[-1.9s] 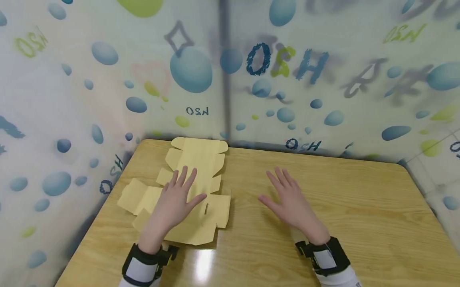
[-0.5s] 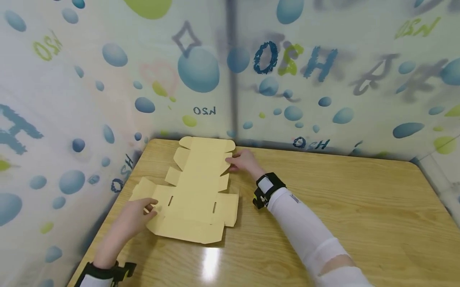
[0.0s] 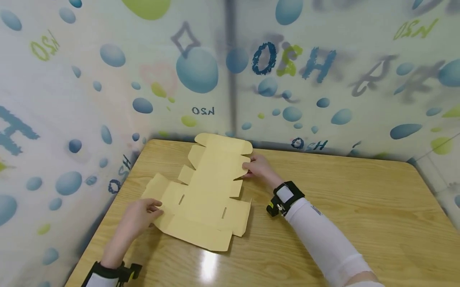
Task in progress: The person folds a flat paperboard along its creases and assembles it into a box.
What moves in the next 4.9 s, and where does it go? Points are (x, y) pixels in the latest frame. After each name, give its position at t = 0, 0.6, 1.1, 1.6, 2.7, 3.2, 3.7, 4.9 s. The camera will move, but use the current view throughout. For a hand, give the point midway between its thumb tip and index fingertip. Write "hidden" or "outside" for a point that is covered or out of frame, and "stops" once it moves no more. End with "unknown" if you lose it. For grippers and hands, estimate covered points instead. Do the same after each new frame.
tan paperboard box blank: (211, 187) (236, 200) (249, 204) (248, 204) (253, 203) (258, 204) (258, 205) (263, 209)
left hand: (168, 209) (192, 203) (209, 178) (197, 180) (207, 202) (215, 192) (214, 186) (208, 207)
right hand: (251, 166) (287, 190) (306, 221) (330, 185) (315, 178) (327, 189) (328, 202) (293, 181)

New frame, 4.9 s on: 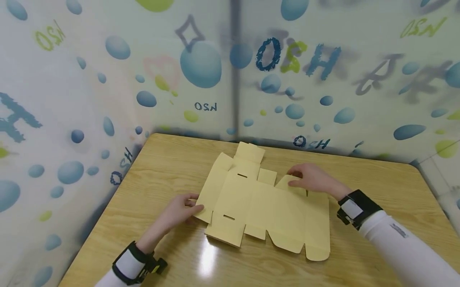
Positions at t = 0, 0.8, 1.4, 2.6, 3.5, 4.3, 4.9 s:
left hand: (207, 202) (228, 160) (226, 154) (220, 173) stops
right hand: (293, 179) (310, 222) (307, 213) (320, 188) (294, 158) (278, 157) (278, 157)

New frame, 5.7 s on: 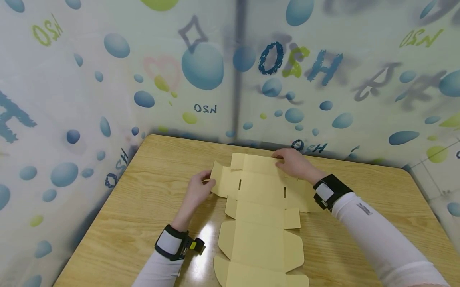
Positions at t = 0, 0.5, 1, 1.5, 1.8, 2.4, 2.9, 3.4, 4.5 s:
left hand: (221, 176) (220, 173) (219, 172) (221, 175) (223, 174) (228, 175) (230, 169) (227, 169) (239, 181)
right hand: (279, 161) (281, 155) (284, 153) (284, 158) (287, 162) (288, 174) stops

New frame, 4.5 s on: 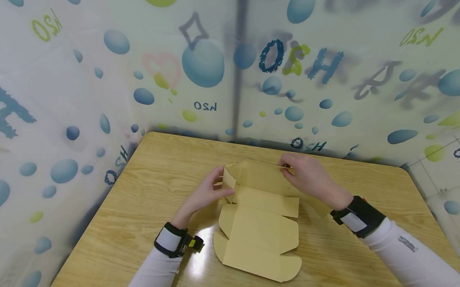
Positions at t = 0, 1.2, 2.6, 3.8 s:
right hand: (287, 170) (282, 169) (281, 174) (274, 171)

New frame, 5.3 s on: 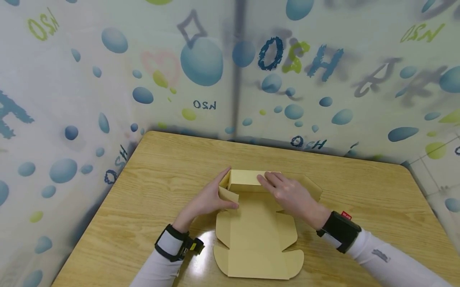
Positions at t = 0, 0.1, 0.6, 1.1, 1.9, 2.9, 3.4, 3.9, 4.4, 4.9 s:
tan paperboard box blank: (254, 210) (254, 210) (253, 209) (252, 209) (251, 210) (248, 210) (246, 210) (241, 208) (237, 206) (237, 206)
left hand: (240, 185) (240, 185) (241, 184) (242, 183) (240, 180) (232, 181) (232, 181) (224, 177) (220, 174) (220, 174)
right hand: (272, 182) (271, 182) (272, 183) (271, 184) (269, 185) (265, 186) (255, 189) (273, 178) (297, 169) unknown

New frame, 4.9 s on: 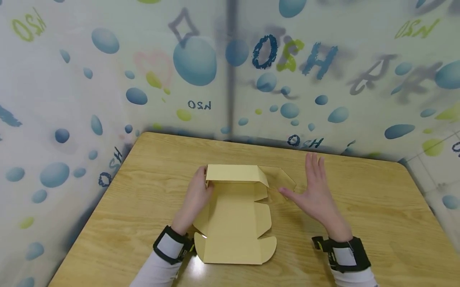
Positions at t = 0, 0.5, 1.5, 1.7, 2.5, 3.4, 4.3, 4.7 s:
tan paperboard box blank: (233, 206) (234, 206) (241, 208) stops
left hand: (216, 174) (216, 174) (226, 181) stops

